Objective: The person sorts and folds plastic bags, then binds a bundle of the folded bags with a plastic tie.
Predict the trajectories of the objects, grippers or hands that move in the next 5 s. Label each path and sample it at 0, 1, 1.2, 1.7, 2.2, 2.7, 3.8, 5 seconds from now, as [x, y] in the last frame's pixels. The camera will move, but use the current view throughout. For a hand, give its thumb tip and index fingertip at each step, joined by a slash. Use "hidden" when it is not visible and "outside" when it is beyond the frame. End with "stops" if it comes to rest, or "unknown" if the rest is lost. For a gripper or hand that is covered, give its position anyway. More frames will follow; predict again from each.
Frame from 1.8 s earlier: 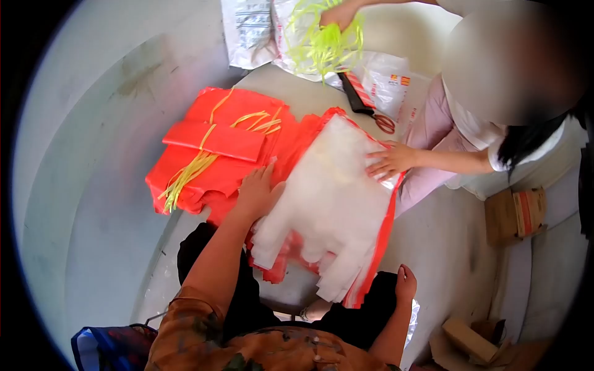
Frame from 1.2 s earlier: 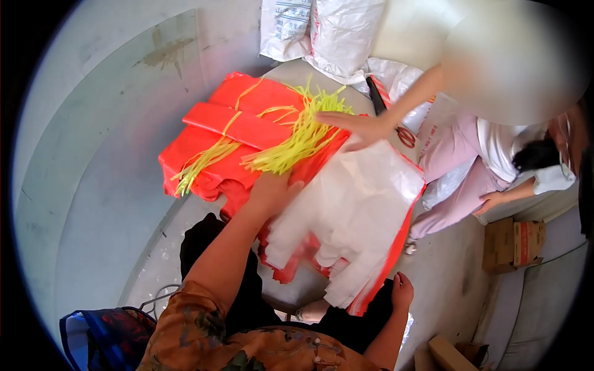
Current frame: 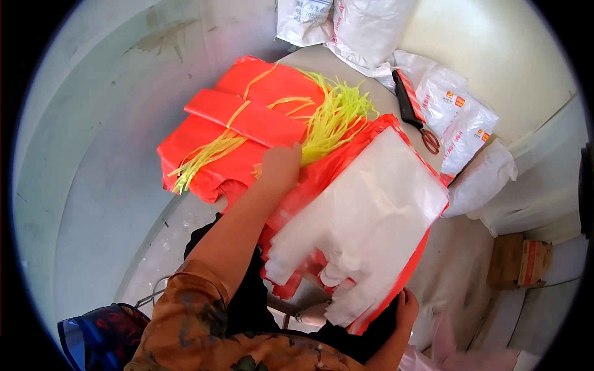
large bunch of yellow plastic ties: [325, 133] [288, 110] [284, 105] [264, 100] [257, 90] [249, 121] [238, 135] [228, 133]
tied bundle of folded red bags: [243, 118] [243, 118] [243, 118] [239, 115] [267, 110] [349, 130] [263, 111] [260, 117]
left hand: [298, 170]/[292, 158] [255, 137]/[253, 131] [250, 134]/[249, 128] [232, 125]/[229, 119] [229, 117]/[226, 114] [212, 142]/[214, 137] [207, 153]/[207, 151] [343, 188]/[331, 150]
right hand: [402, 292]/[405, 289] [286, 188]/[283, 168] [270, 159]/[271, 135] [277, 137]/[275, 125] [301, 100]/[291, 88] [424, 130]/[408, 114] [297, 148]/[284, 130] [407, 257]/[424, 247]

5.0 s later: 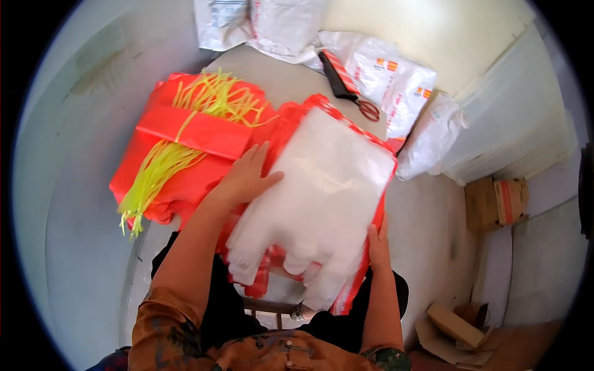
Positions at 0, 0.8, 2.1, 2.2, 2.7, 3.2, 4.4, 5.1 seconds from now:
left hand: [280, 176]/[262, 143] [282, 170]/[266, 146] [285, 169]/[265, 144] [280, 168]/[260, 143] [279, 177]/[258, 150] [278, 176]/[253, 155] [283, 170]/[255, 154] [267, 175]/[244, 160]
right hand: [369, 226]/[384, 213] [363, 220]/[375, 204] [361, 216]/[376, 203] [361, 218]/[377, 205] [360, 237]/[378, 218] [355, 233]/[374, 215] [364, 212]/[380, 197] [363, 214]/[380, 199]

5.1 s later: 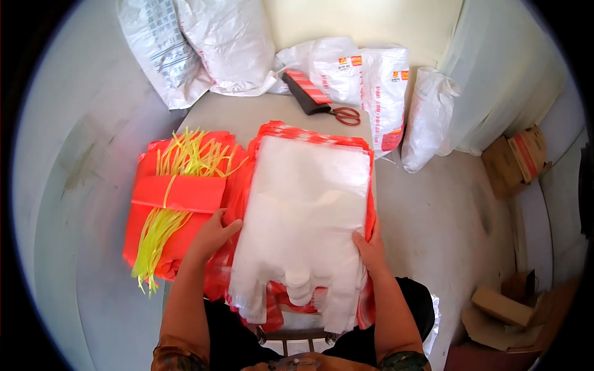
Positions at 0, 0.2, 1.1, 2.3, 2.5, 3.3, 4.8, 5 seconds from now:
stack of white and red plastic bags: [303, 218] [301, 217] [287, 230] [265, 247] [265, 249] [247, 256] [266, 246] [267, 244]
left hand: [241, 222]/[224, 210] [243, 224]/[224, 211] [220, 221]/[224, 220] [222, 241]/[225, 251] [224, 243]/[227, 249] [214, 246]/[226, 257] [222, 245]/[226, 240] [232, 250]/[234, 247]
right hand: [355, 233]/[372, 211] [354, 233]/[373, 213] [367, 246]/[376, 228] [268, 303]/[240, 294] [267, 306]/[239, 297] [249, 316]/[239, 281] [243, 260]/[242, 248] [245, 255]/[247, 244]

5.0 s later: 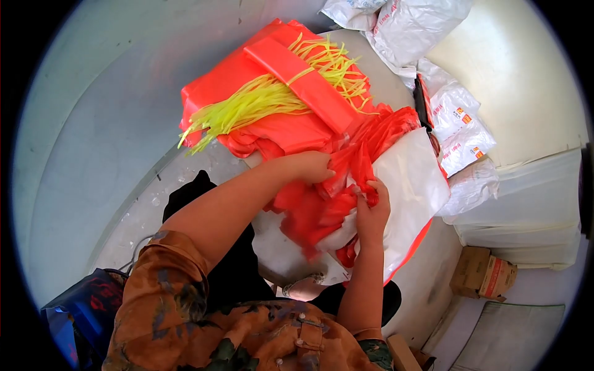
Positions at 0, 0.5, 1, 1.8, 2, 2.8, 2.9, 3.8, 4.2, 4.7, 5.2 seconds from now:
stack of white and red plastic bags: [379, 195] [384, 191] [384, 188] [379, 186] [383, 186] [387, 185] [387, 185] [385, 184] [386, 185] [388, 184] [392, 185]
left hand: [331, 174]/[326, 171] [349, 170]/[346, 174] [354, 161]/[351, 181] [345, 178]/[343, 173] [347, 172]/[345, 158] [369, 163]/[364, 142] [365, 165]/[358, 148] [355, 181]/[343, 175] [359, 189]/[349, 184] [364, 190]/[355, 181] [368, 188]/[360, 175]
right hand: [359, 190]/[368, 183] [345, 192]/[363, 179] [348, 190]/[359, 176] [387, 189]/[394, 180] [391, 189]/[398, 181] [400, 191]/[408, 184] [399, 191]/[408, 183] [391, 190]/[399, 182] [395, 191]/[402, 182] [398, 191]/[406, 184] [403, 193]/[411, 184]

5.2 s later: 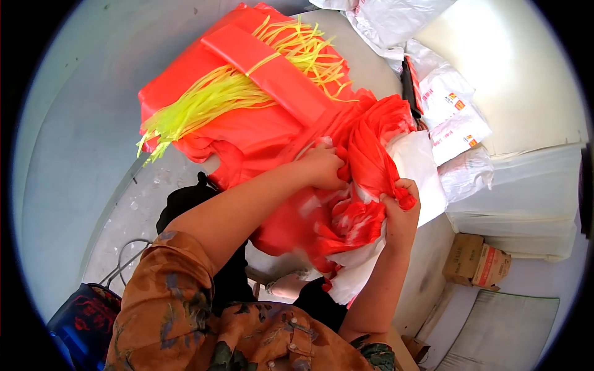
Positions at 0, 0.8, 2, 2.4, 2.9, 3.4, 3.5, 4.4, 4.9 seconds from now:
stack of white and red plastic bags: [371, 185] [374, 188] [385, 196] [381, 204] [377, 200] [372, 190] [373, 192] [384, 213] [406, 238]
left hand: [344, 188]/[335, 172] [342, 195]/[333, 182] [318, 218]/[313, 210] [309, 156]/[307, 145] [350, 183]/[347, 142] [360, 156]/[348, 138] [359, 156]/[347, 139] [331, 190]/[353, 151] [350, 275]/[381, 269]
right hand: [382, 196]/[392, 186] [388, 198]/[399, 187] [336, 215]/[350, 190] [410, 234]/[430, 225] [405, 239]/[403, 229] [406, 213]/[409, 206] [409, 221]/[411, 213] [385, 267]/[390, 255] [386, 291]/[397, 267]

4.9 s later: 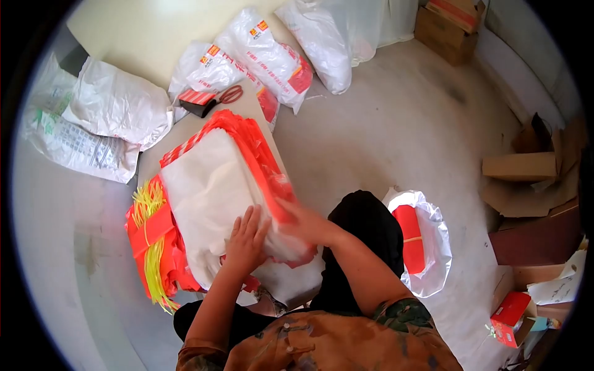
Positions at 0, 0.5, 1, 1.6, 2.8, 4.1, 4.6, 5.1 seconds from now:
left hand: [265, 247]/[266, 217] [280, 236]/[260, 207] [274, 242]/[255, 223] [253, 223]/[253, 212] [271, 223]/[257, 210] [238, 215]/[228, 210] [216, 204]/[209, 190] [210, 200]/[203, 185]
right hand: [277, 228]/[278, 196] [265, 245]/[258, 209] [265, 232]/[258, 203] [243, 264]/[242, 211] [261, 217]/[265, 198] [292, 193]/[292, 182] [269, 199]/[273, 173] [254, 205]/[254, 186]

